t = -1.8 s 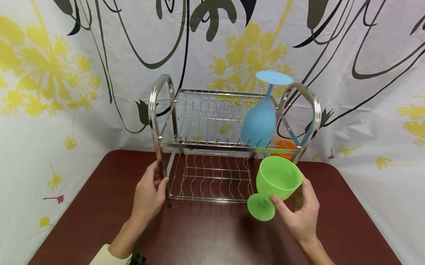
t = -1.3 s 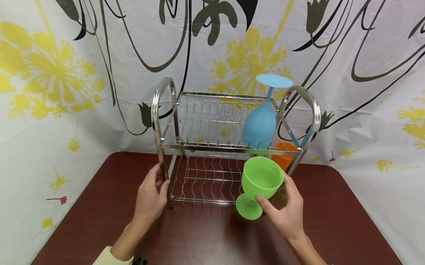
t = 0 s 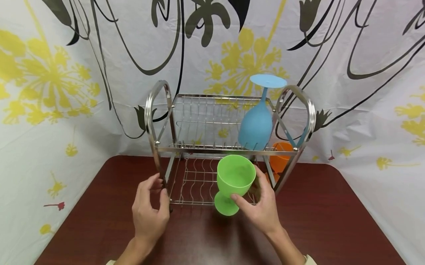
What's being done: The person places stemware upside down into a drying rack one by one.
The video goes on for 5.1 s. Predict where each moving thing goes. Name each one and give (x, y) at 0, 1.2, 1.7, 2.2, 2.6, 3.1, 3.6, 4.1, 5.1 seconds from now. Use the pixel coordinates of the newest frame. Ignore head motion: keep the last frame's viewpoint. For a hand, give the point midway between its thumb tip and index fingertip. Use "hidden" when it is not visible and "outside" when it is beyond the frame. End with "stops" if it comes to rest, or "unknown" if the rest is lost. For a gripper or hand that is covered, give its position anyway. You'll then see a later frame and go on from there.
green plastic goblet: (234, 183) (227, 188) (226, 190) (224, 187) (221, 186) (223, 191) (232, 193) (230, 190) (236, 188)
left hand: (167, 182) (214, 177) (216, 178) (216, 181) (218, 188) (228, 202) (232, 208) (232, 208) (196, 190)
right hand: (244, 179) (236, 190) (236, 194) (243, 197) (246, 196) (239, 197) (232, 201) (233, 198) (237, 196)

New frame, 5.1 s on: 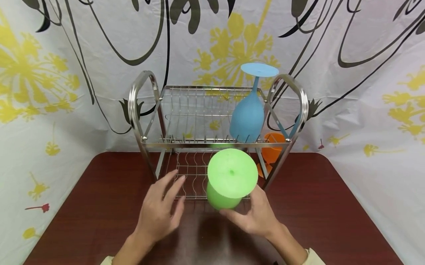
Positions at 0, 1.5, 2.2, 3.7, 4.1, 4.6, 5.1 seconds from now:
green plastic goblet: (229, 183) (215, 137) (210, 104) (214, 103) (214, 106) (217, 106) (218, 107)
left hand: (187, 187) (152, 173) stops
right hand: (230, 191) (217, 154) (213, 115) (220, 111) (220, 117) (221, 115) (228, 108)

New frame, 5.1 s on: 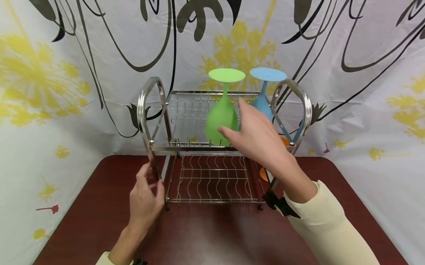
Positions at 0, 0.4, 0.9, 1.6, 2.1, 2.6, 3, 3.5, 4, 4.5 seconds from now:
orange plastic goblet: (267, 171) (267, 171) (267, 171) (267, 171) (267, 171) (267, 171) (276, 157) (276, 157) (289, 161) (301, 168)
right hand: (232, 112) (247, 115) (291, 121) (318, 134) (302, 143) (287, 151) (286, 150) (286, 151) (297, 153) (310, 164)

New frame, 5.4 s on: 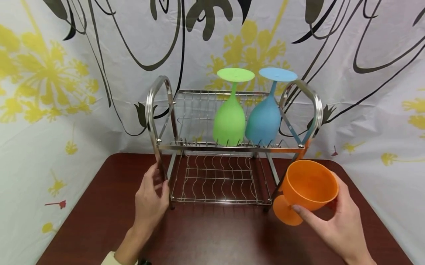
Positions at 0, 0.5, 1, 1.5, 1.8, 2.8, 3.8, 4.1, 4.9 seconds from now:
orange plastic goblet: (305, 191) (278, 187) (262, 184) (246, 183) (235, 185) (222, 194) (224, 191) (218, 190) (216, 186)
left hand: (166, 172) (165, 174) (164, 176) (193, 183) (209, 179) (217, 179) (219, 186) (221, 190) (223, 190)
right hand: (313, 188) (284, 184) (268, 181) (252, 180) (240, 182) (231, 193) (245, 185) (242, 183) (237, 192)

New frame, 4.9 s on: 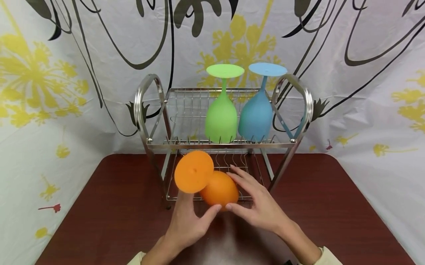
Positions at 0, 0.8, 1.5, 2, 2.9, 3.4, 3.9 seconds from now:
orange plastic goblet: (211, 184) (179, 156) (172, 110) (182, 99) (187, 104) (186, 106) (186, 108)
left hand: (216, 188) (187, 163) (174, 131) (188, 104) (192, 106) (192, 106) unknown
right hand: (231, 189) (265, 172) (289, 165) (285, 164) stops

